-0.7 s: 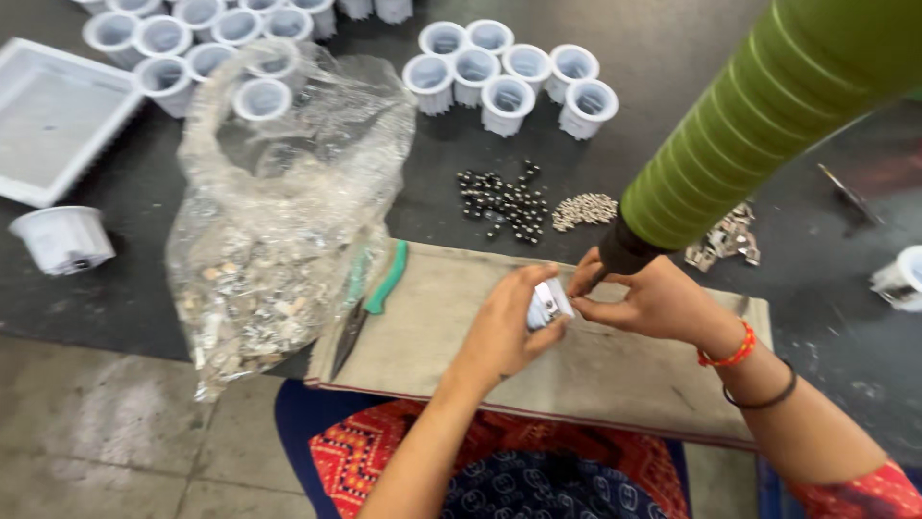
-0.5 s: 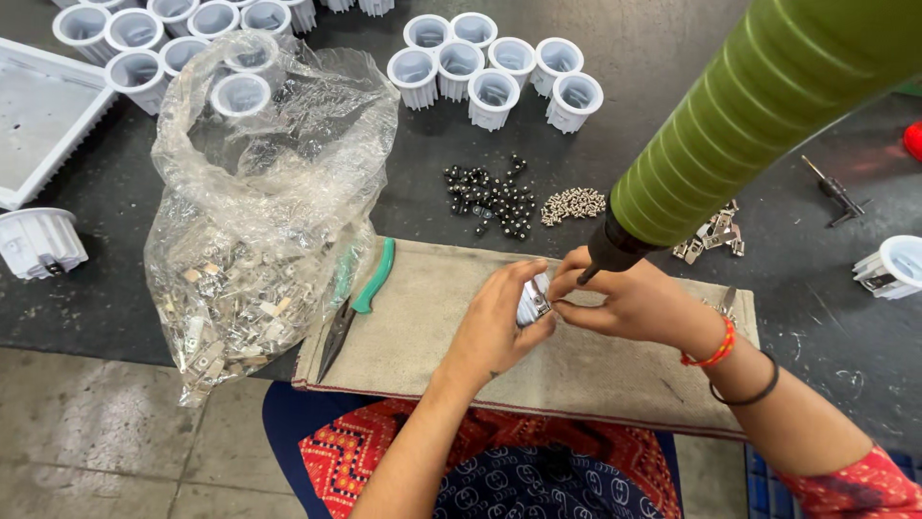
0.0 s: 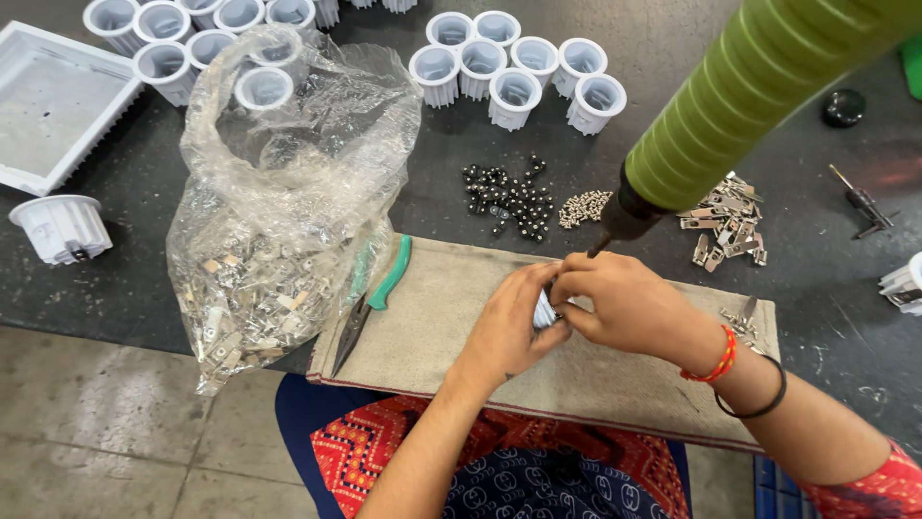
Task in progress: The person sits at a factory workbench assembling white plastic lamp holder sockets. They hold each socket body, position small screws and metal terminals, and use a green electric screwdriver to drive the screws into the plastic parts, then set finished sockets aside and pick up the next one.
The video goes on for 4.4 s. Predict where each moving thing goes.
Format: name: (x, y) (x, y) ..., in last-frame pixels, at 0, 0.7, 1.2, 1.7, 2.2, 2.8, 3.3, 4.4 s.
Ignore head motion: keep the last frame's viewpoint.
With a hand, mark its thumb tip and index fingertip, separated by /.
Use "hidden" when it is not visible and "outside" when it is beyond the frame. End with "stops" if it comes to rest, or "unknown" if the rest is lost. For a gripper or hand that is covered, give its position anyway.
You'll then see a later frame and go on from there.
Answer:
white plastic lamp socket: (545, 308) (547, 306) (556, 303) (557, 304) (556, 304) (559, 303) (562, 303) (551, 306)
green electric screwdriver: (742, 98) (742, 98) (742, 98) (772, 199) (763, 247) (749, 269) (719, 315) outside
right hand: (564, 311)/(561, 305) (566, 303)/(571, 299) (673, 195)/(667, 186) (658, 206)/(698, 172) (662, 239)/(700, 224) (637, 255)/(685, 233) (624, 291)/(673, 264) outside

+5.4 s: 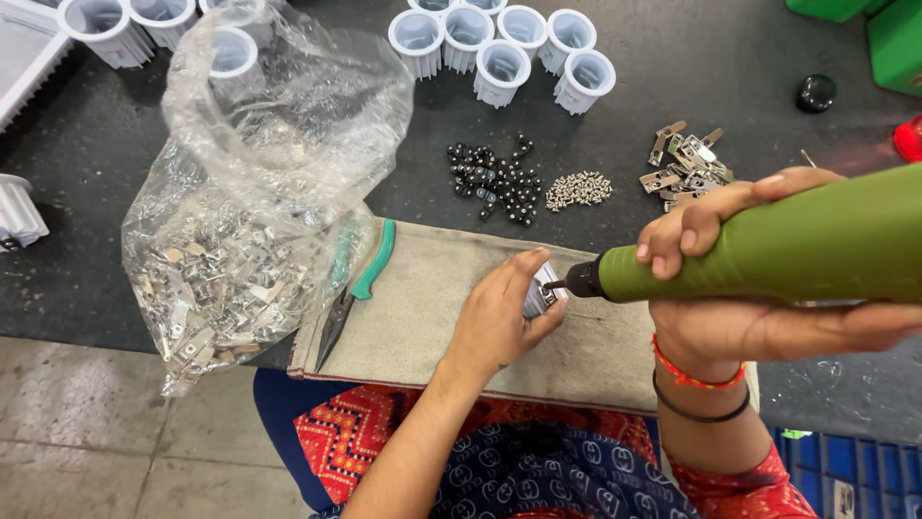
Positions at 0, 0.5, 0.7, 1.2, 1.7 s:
green electric screwdriver: (771, 245) (757, 265) (760, 244) (711, 201) (787, 87)
right hand: outside/(753, 220) (913, 357)/(736, 243) outside/(724, 221) (779, 242)/(726, 180) (597, 254)/(600, 231)

